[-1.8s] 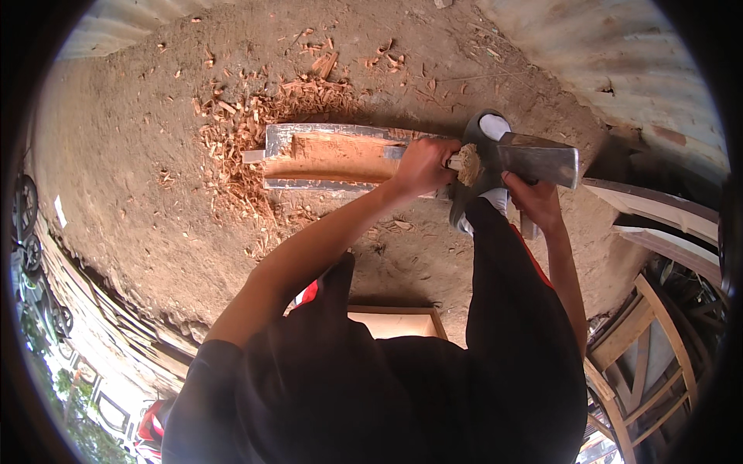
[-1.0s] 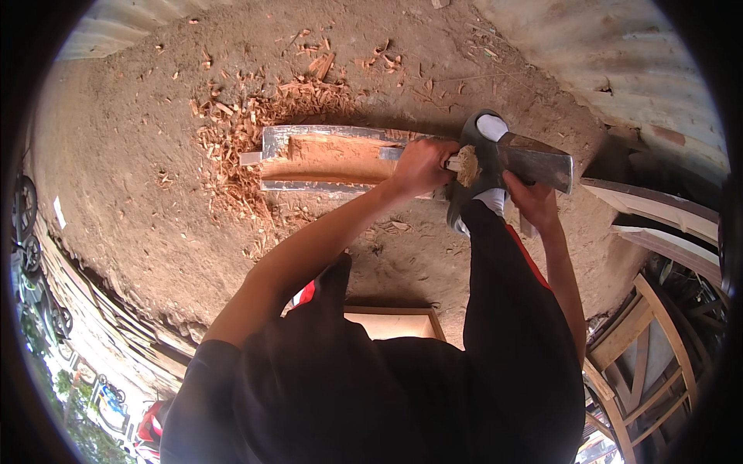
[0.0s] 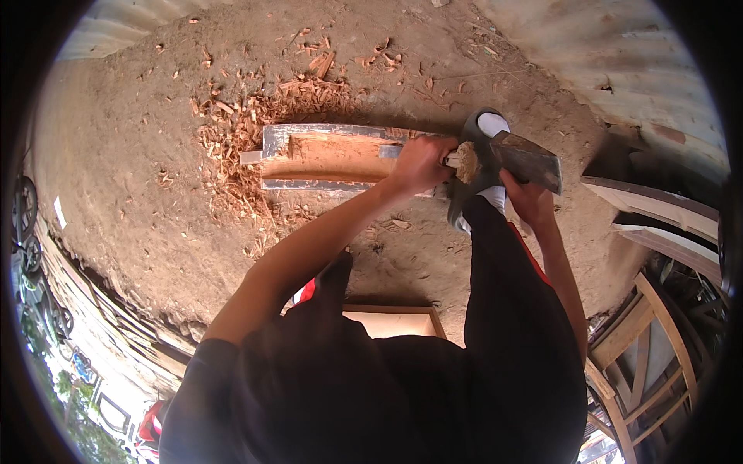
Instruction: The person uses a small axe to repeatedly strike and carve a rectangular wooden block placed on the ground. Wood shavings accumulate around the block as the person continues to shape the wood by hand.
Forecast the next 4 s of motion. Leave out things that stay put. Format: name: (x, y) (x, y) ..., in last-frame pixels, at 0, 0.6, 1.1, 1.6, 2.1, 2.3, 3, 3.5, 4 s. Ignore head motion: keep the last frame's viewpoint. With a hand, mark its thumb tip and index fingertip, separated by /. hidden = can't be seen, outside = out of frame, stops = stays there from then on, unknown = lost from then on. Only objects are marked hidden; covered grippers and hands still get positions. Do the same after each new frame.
small axe with dark handle: (526, 165) (511, 151) (531, 159) (502, 155) (519, 143) (502, 152) (544, 143) (524, 153) (547, 160)
chisel with frayed wooden handle: (424, 155) (424, 153) (426, 153) (427, 156) (420, 153) (428, 156) (422, 153) (407, 158) (428, 174)
left hand: (452, 167)/(452, 154) (451, 162)/(451, 149) (452, 161)/(452, 149) (455, 164)/(454, 151) (452, 165)/(450, 151) (454, 167)/(453, 154) (453, 162)/(449, 150) (434, 170)/(437, 155) (450, 190)/(460, 170)
right hand: (500, 175)/(502, 168) (496, 169)/(502, 167) (495, 167)/(497, 156) (494, 166)/(499, 160) (498, 163)/(498, 155) (492, 163)/(498, 157) (519, 159)/(519, 147) (508, 176)/(508, 164) (524, 175)/(532, 171)

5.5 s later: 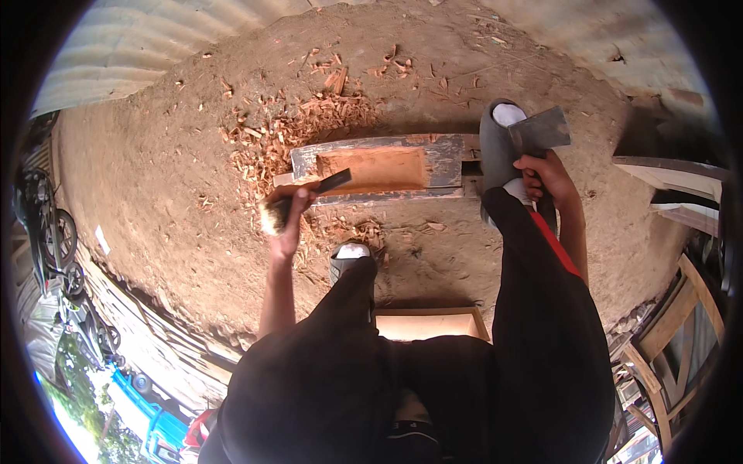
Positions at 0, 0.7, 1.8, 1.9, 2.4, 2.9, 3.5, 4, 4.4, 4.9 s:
small axe with dark handle: (536, 140) (539, 140) (544, 142) (541, 140) (542, 140) (543, 142) (546, 143) (570, 169) (518, 206) (448, 250)
chisel with frayed wooden handle: (306, 193) (285, 198) (317, 178) (336, 172) (318, 176) (318, 181) (331, 176) (294, 187) (357, 183) (375, 176)
left hand: (303, 190)/(305, 192) (278, 195)/(279, 198) (302, 174)/(308, 174) (331, 169)/(333, 169) (314, 167)/(317, 173) (315, 172)/(316, 176) (333, 166)/(333, 170) (304, 173)/(300, 176) (369, 173)/(365, 177) (403, 164)/(385, 173)
right hand: (520, 161)/(536, 168) (522, 159)/(540, 171) (525, 159)/(542, 171) (525, 159)/(541, 171) (525, 158)/(541, 171) (526, 157)/(544, 171) (527, 158)/(543, 171) (550, 182)/(560, 192) (523, 274)/(526, 279) (439, 269)/(445, 267)

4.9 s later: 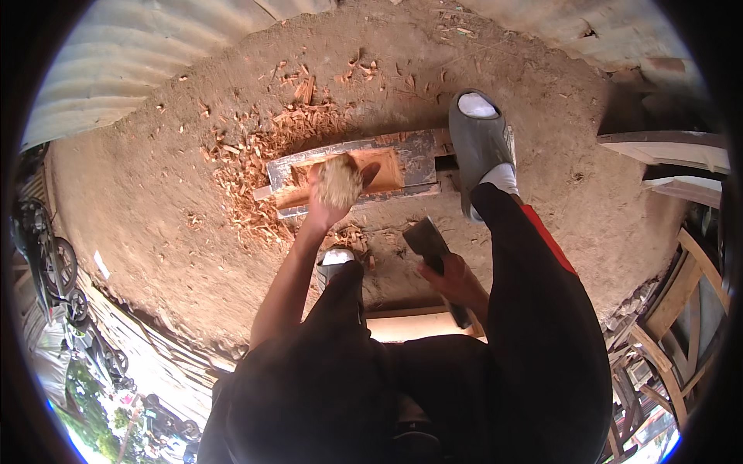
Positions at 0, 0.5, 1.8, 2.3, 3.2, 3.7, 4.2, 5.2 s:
small axe with dark handle: (430, 247) (460, 218) (479, 188) (488, 175) (485, 185) (482, 181) (473, 166) (472, 169)
chisel with frayed wooden handle: (346, 181) (399, 175) (412, 171) (412, 171) (409, 181) (417, 173) (413, 170) (413, 161)
left hand: (372, 165)/(356, 177) (430, 175)/(428, 162) (435, 171)/(431, 159) (437, 171)/(431, 156) (439, 186)/(439, 172) (443, 172)/(437, 154) (442, 171)/(432, 156) (444, 155)/(439, 142)
right hand: (422, 267)/(429, 265) (432, 241)/(437, 238) (449, 201)/(450, 206) (451, 187)/(452, 197) (459, 199)/(460, 205) (460, 196)/(462, 212) (455, 184)/(459, 203) (454, 187)/(457, 199)

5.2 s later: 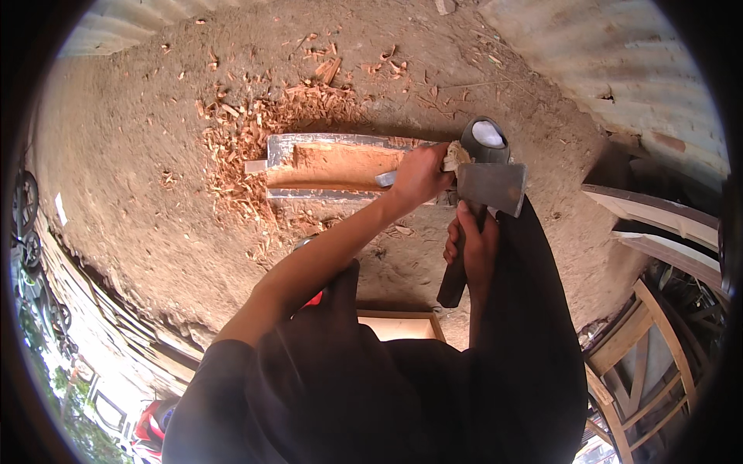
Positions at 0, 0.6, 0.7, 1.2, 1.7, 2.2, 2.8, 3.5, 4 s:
small axe with dark handle: (482, 191) (484, 187) (486, 187) (482, 184) (495, 182) (482, 194) (485, 202) (482, 182) (487, 177)
chisel with frayed wooden handle: (419, 169) (415, 173) (416, 173) (409, 168) (411, 172) (406, 180) (419, 195) (418, 179) (415, 175)
left hand: (450, 171)/(448, 158) (448, 177)/(450, 155) (448, 177)/(450, 155) (441, 169)/(435, 159) (442, 175)/(436, 163) (436, 186)/(430, 173) (444, 211)/(446, 199) (447, 184)/(449, 168) (444, 177)/(445, 162)
right hand: (462, 205)/(460, 215) (459, 194)/(456, 211) (458, 195)/(455, 212) (454, 190)/(454, 207) (469, 186)/(464, 202) (465, 202)/(456, 217) (469, 211)/(459, 226) (468, 192)/(456, 207) (473, 184)/(461, 198)

